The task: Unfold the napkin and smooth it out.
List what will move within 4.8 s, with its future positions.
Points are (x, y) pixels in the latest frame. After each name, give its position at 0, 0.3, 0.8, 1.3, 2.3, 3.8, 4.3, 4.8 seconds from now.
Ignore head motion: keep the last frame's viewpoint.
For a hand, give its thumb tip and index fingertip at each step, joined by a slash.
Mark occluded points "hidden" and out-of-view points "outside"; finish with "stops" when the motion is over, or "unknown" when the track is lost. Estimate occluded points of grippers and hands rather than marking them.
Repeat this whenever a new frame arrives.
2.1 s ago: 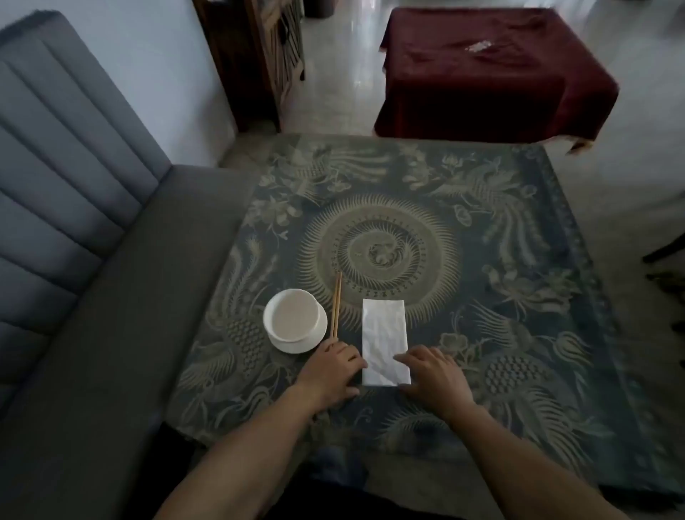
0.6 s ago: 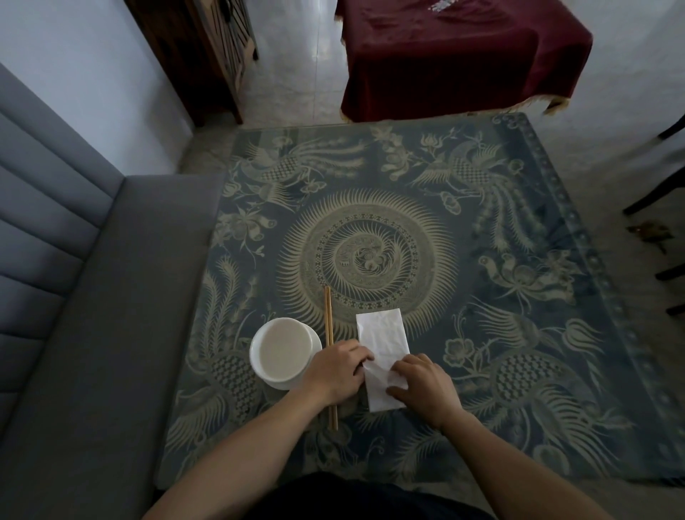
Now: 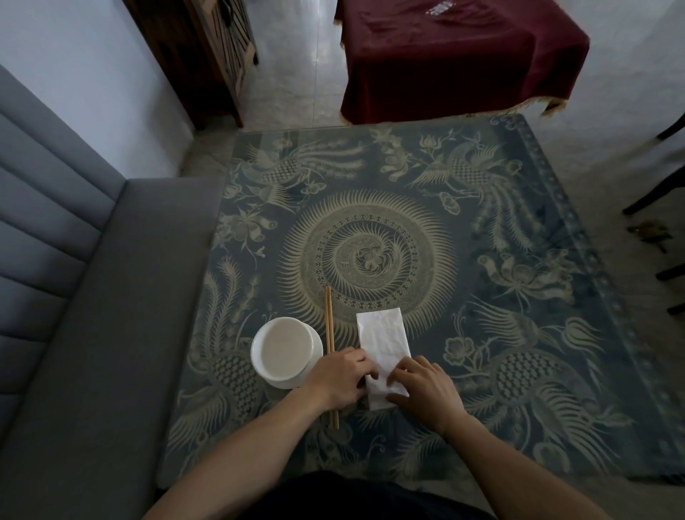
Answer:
white paper napkin: (384, 354) (385, 354) (384, 353) (384, 351) (421, 349) (421, 349) (411, 347) (423, 344)
left hand: (369, 387)/(377, 371) (370, 386)/(381, 365) (377, 381)/(388, 356) (385, 368)/(391, 354) (388, 349)/(396, 322) (414, 356)/(418, 326) (407, 342)/(390, 317) (415, 344)/(402, 308)
right hand: (384, 390)/(386, 377) (386, 381)/(389, 378) (384, 384)/(389, 375) (382, 384)/(387, 371) (467, 366)/(459, 371) (469, 349)/(478, 341) (408, 339)/(414, 305) (439, 355)/(464, 323)

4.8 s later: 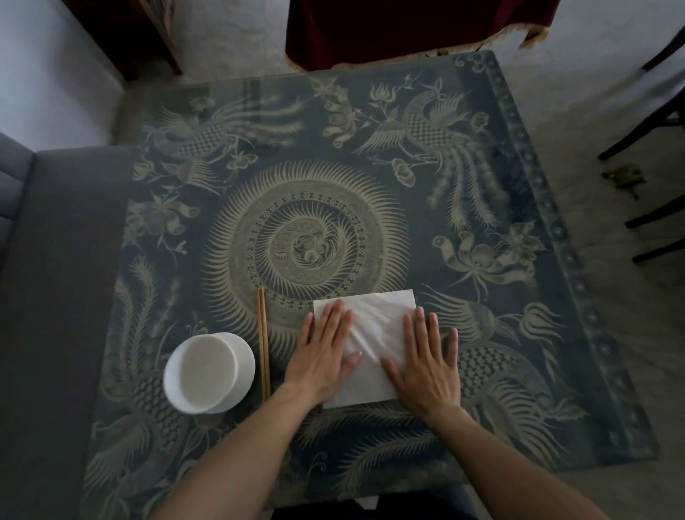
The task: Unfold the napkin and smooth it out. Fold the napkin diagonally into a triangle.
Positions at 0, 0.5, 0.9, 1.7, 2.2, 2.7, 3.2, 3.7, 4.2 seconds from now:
left hand: (358, 349)/(345, 307) (368, 337)/(357, 304) (346, 338)/(330, 304) (332, 385)/(317, 348) (375, 306)/(381, 289) (402, 287)/(409, 281) (399, 290)/(410, 283) (392, 293)/(397, 293) (405, 281)/(408, 281)
right hand: (386, 358)/(415, 318) (375, 338)/(380, 303) (392, 339)/(413, 301) (395, 386)/(413, 341) (385, 395)/(384, 357) (382, 395)/(377, 359) (383, 393)/(377, 360) (383, 388)/(376, 357) (380, 384)/(376, 354)

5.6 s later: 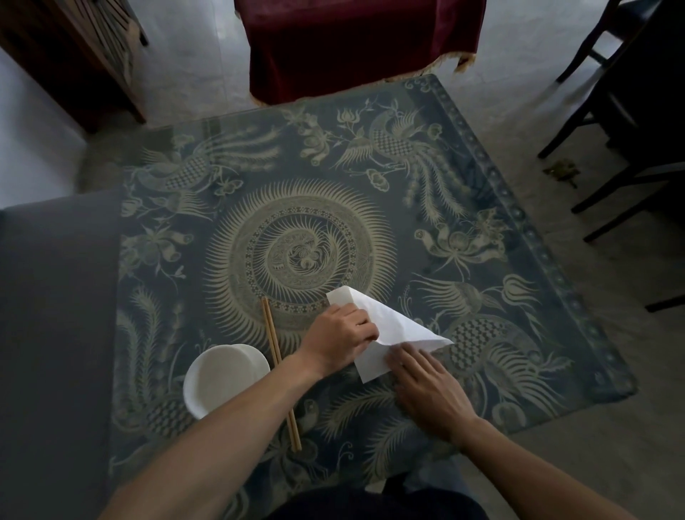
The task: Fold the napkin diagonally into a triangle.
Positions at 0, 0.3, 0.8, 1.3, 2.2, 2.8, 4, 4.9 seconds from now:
left hand: (367, 340)/(369, 338) (366, 366)/(368, 363) (370, 372)/(367, 367) (365, 375)/(364, 367) (361, 384)/(360, 380) (363, 382)/(361, 375) (356, 381)/(363, 373) (382, 348)/(380, 312)
right hand: (397, 389)/(391, 357) (389, 394)/(381, 366) (391, 406)/(385, 375) (393, 407)/(386, 374) (392, 410)/(384, 372) (414, 394)/(405, 371) (368, 367)/(380, 325) (382, 367)/(386, 326)

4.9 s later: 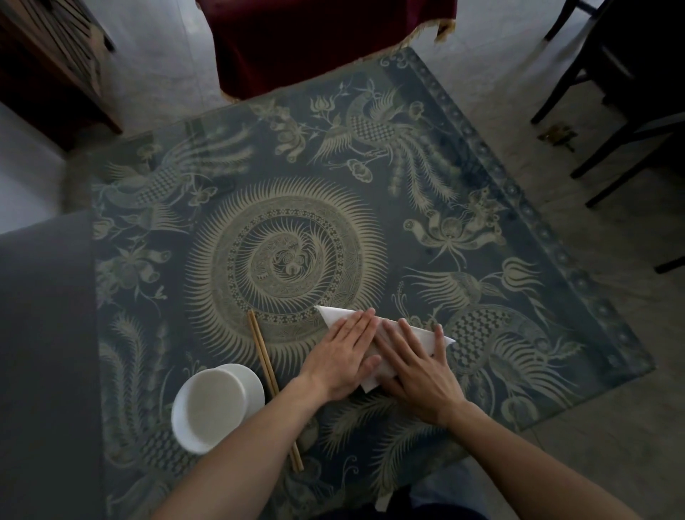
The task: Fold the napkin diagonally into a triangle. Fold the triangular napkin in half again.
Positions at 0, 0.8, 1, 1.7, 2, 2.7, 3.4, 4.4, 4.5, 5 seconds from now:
left hand: (379, 353)/(374, 314) (375, 355)/(372, 314) (373, 354)/(367, 313) (332, 332)/(313, 300) (364, 335)/(357, 298) (358, 342)/(347, 306) (375, 368)/(369, 332) (326, 304)/(313, 291) (326, 303)/(312, 298) (328, 314)/(313, 314)
right hand: (380, 373)/(381, 329) (383, 361)/(393, 321) (383, 363)/(391, 321) (380, 364)/(389, 321) (378, 364)/(388, 320) (405, 354)/(419, 318) (381, 380)/(389, 340) (396, 376)/(397, 334) (398, 375)/(397, 334) (401, 375)/(402, 343)

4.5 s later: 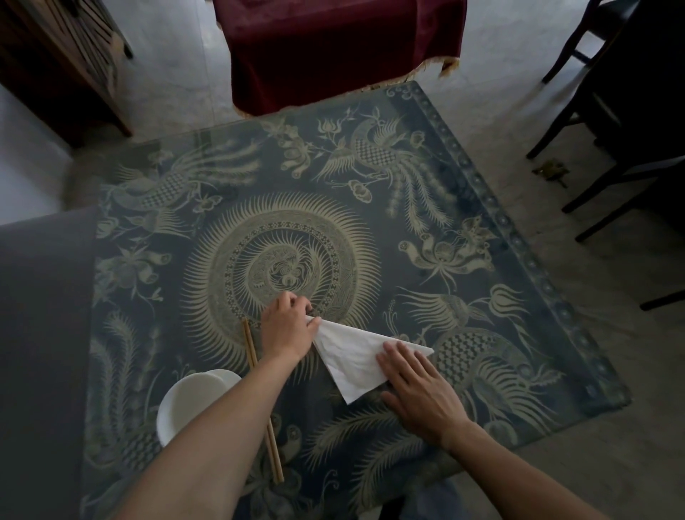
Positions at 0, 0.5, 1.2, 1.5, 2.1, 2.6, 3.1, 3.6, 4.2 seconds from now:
white paper napkin: (359, 355) (360, 358) (354, 346) (351, 340) (372, 337) (380, 345) (389, 355) (393, 357) (388, 353)
left hand: (319, 316)/(305, 310) (320, 326)/(305, 325) (317, 304)/(318, 302) (334, 286)/(335, 286) (361, 285)/(363, 279) (348, 336)/(348, 317) (341, 346)/(349, 340) (367, 355)/(377, 348) (392, 373)/(394, 378)
right hand: (384, 391)/(386, 351) (387, 391)/(390, 360) (377, 378)/(373, 343) (370, 372)/(364, 342) (381, 325)/(380, 320) (387, 326)/(389, 324) (405, 332)/(400, 328) (421, 365)/(418, 354) (446, 402)/(430, 385)

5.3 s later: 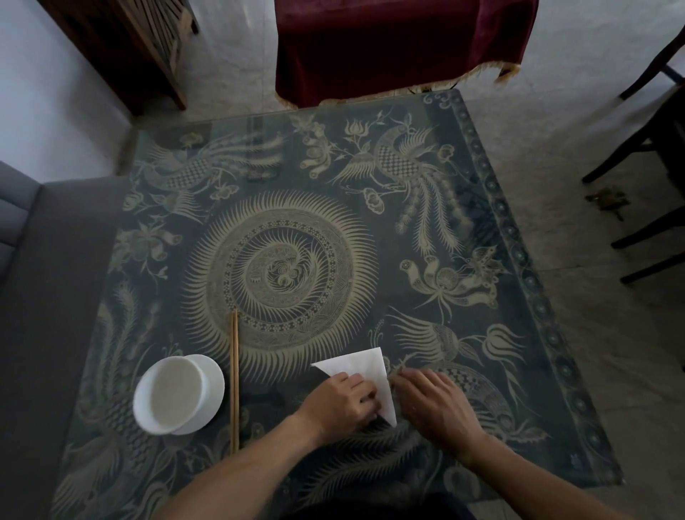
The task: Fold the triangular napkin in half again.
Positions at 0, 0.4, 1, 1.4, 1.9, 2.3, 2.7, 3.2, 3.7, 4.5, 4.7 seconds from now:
white paper napkin: (366, 373) (362, 374) (367, 375) (368, 375) (369, 376) (361, 376) (361, 376) (354, 379) (359, 376) (356, 381) (351, 376)
left hand: (373, 406)/(367, 407) (358, 417)/(367, 405) (364, 399)/(365, 379) (370, 396)/(362, 360) (366, 398)/(361, 360) (329, 402)/(324, 363) (320, 404)/(314, 364) (359, 391)/(353, 349) (352, 395)/(348, 351) (358, 400)/(352, 354) (340, 399)/(336, 357)
right hand: (399, 403)/(392, 378) (376, 396)/(378, 346) (378, 402)/(381, 352) (376, 402)/(381, 348) (375, 402)/(379, 343) (376, 402)/(378, 341) (374, 402)/(378, 340) (358, 398)/(364, 357) (367, 430)/(379, 384) (357, 391)/(363, 349) (357, 393)/(365, 351)

